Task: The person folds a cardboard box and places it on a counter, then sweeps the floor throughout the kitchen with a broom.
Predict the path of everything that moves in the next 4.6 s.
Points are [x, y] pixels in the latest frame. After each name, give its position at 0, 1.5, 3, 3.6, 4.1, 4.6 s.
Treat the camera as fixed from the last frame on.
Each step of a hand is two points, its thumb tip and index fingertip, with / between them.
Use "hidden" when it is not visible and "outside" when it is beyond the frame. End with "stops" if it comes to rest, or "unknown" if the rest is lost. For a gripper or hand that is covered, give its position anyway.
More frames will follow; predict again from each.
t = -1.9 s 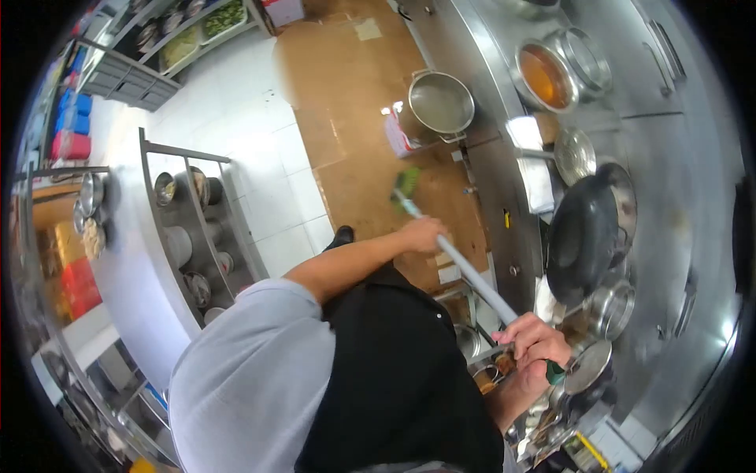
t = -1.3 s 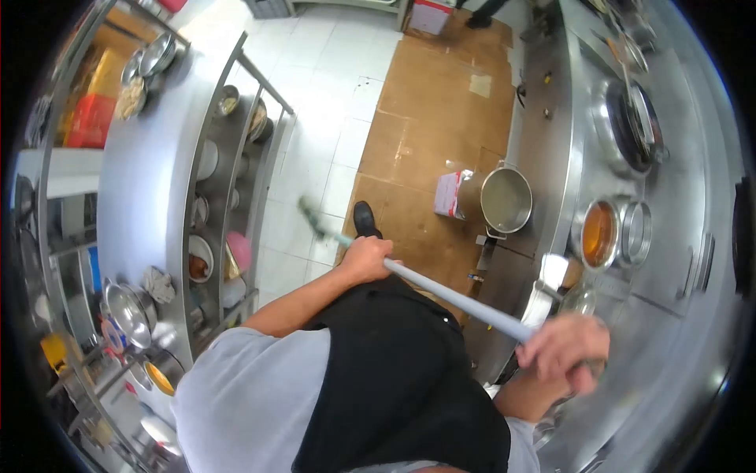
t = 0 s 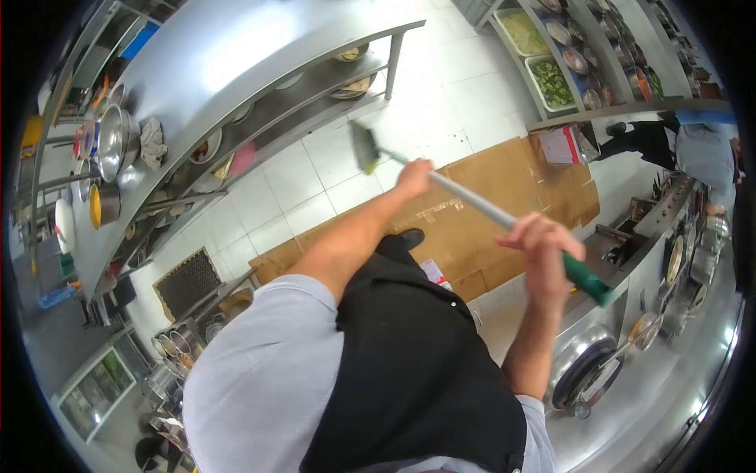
green broom with grey handle: [467, 195] [496, 161] [576, 166] [606, 169] [567, 141] [640, 196]
left hand: [426, 181]/[428, 175] [443, 157]/[441, 156] [514, 154]/[516, 153] [550, 169]/[548, 167] [508, 117]/[507, 113] [590, 190]/[590, 190]
right hand: [546, 233]/[534, 257] [617, 155]/[614, 186] [680, 199]/[658, 212] [714, 246]/[695, 258] [651, 178]/[640, 187] [721, 230]/[704, 237]

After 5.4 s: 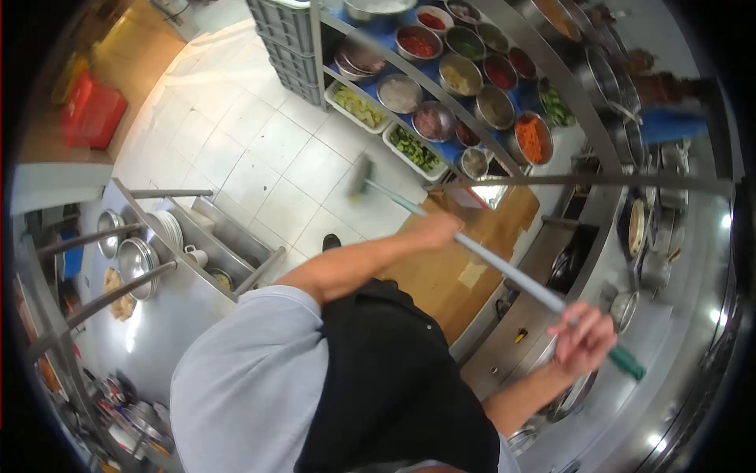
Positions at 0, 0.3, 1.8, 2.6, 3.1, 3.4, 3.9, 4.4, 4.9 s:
green broom with grey handle: [487, 255] [467, 216] [339, 122] [207, 50] [181, 71] [189, 35] [141, 87] [148, 37] [132, 96]
left hand: [446, 237]/[448, 233] [431, 200]/[436, 191] [338, 157]/[342, 153] [236, 107]/[233, 114] [201, 101]/[203, 109] [219, 78]/[215, 84] [170, 112]/[170, 115] [190, 66]/[190, 63] [146, 124]/[144, 127]
right hand: [611, 336]/[583, 336] [530, 249]/[509, 257] outside/[334, 57] outside [130, 33]/[153, 16] unknown

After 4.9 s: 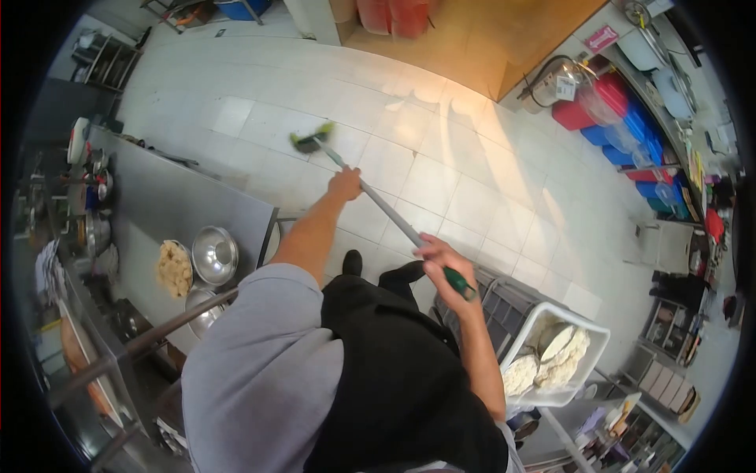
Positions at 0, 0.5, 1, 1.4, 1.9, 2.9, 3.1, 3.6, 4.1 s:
green broom with grey handle: [386, 209] [520, 254] [406, 102] [354, 50] [312, 108] [429, 323] [409, 346] [377, 444] outside
left hand: [366, 187]/[363, 181] [487, 248]/[485, 242] [401, 122]/[400, 121] [358, 71]/[352, 78] [311, 124]/[306, 129] [399, 290]/[399, 281] [386, 309]/[386, 298] [376, 363]/[381, 351] [350, 432]/[357, 424]
right hand: [434, 270]/[439, 278] [645, 337]/[630, 327] [427, 53]/[440, 80] outside/[400, 10] [299, 58]/[308, 73] [487, 401]/[476, 397] [439, 440]/[433, 432] outside outside

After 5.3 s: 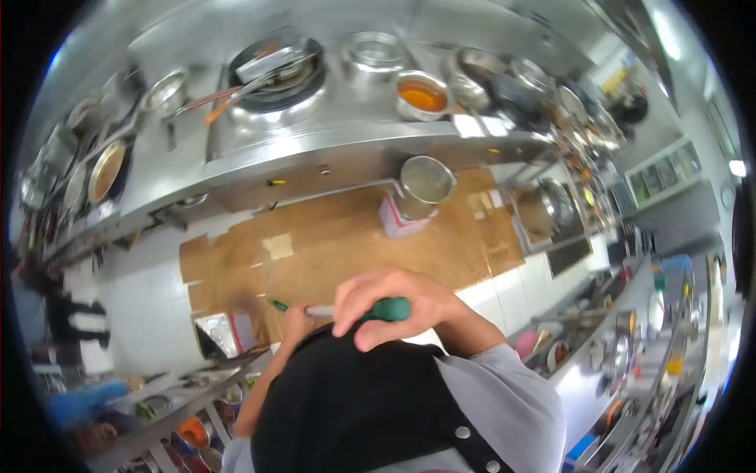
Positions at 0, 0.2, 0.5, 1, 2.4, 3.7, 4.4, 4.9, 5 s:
green broom with grey handle: [325, 311] [330, 278] [296, 258] [159, 285] [109, 195] [67, 224] [57, 269] [57, 280] [65, 288]
left hand: [318, 313]/[315, 307] [322, 292]/[318, 288] [321, 274]/[318, 272] [172, 294]/[172, 292] [144, 219]/[143, 218] [87, 235]/[87, 238] [79, 279]/[79, 280] [92, 297]/[93, 300] [102, 304]/[104, 308]
right hand: [362, 352]/[341, 330] [364, 268]/[333, 257] [219, 221]/[256, 233] [133, 270]/[142, 271] [57, 178]/[70, 171] [43, 205]/[46, 203] [32, 258]/[36, 253] unknown

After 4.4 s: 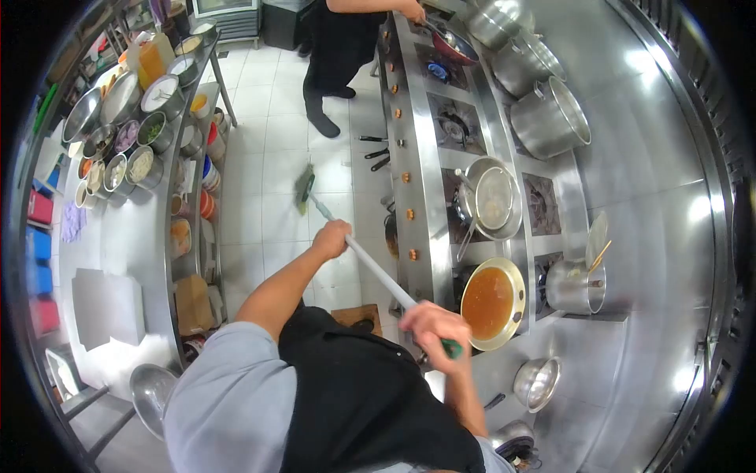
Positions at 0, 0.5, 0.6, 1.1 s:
green broom with grey handle: [372, 266] [348, 290] [331, 287] [359, 229]
left hand: [348, 242]/[346, 238] [316, 308]/[311, 305] [305, 311]/[299, 310] [320, 230]/[309, 239]
right hand: [421, 338]/[429, 343] [476, 230]/[441, 246] [390, 227]/[385, 250] [497, 206]/[464, 234]

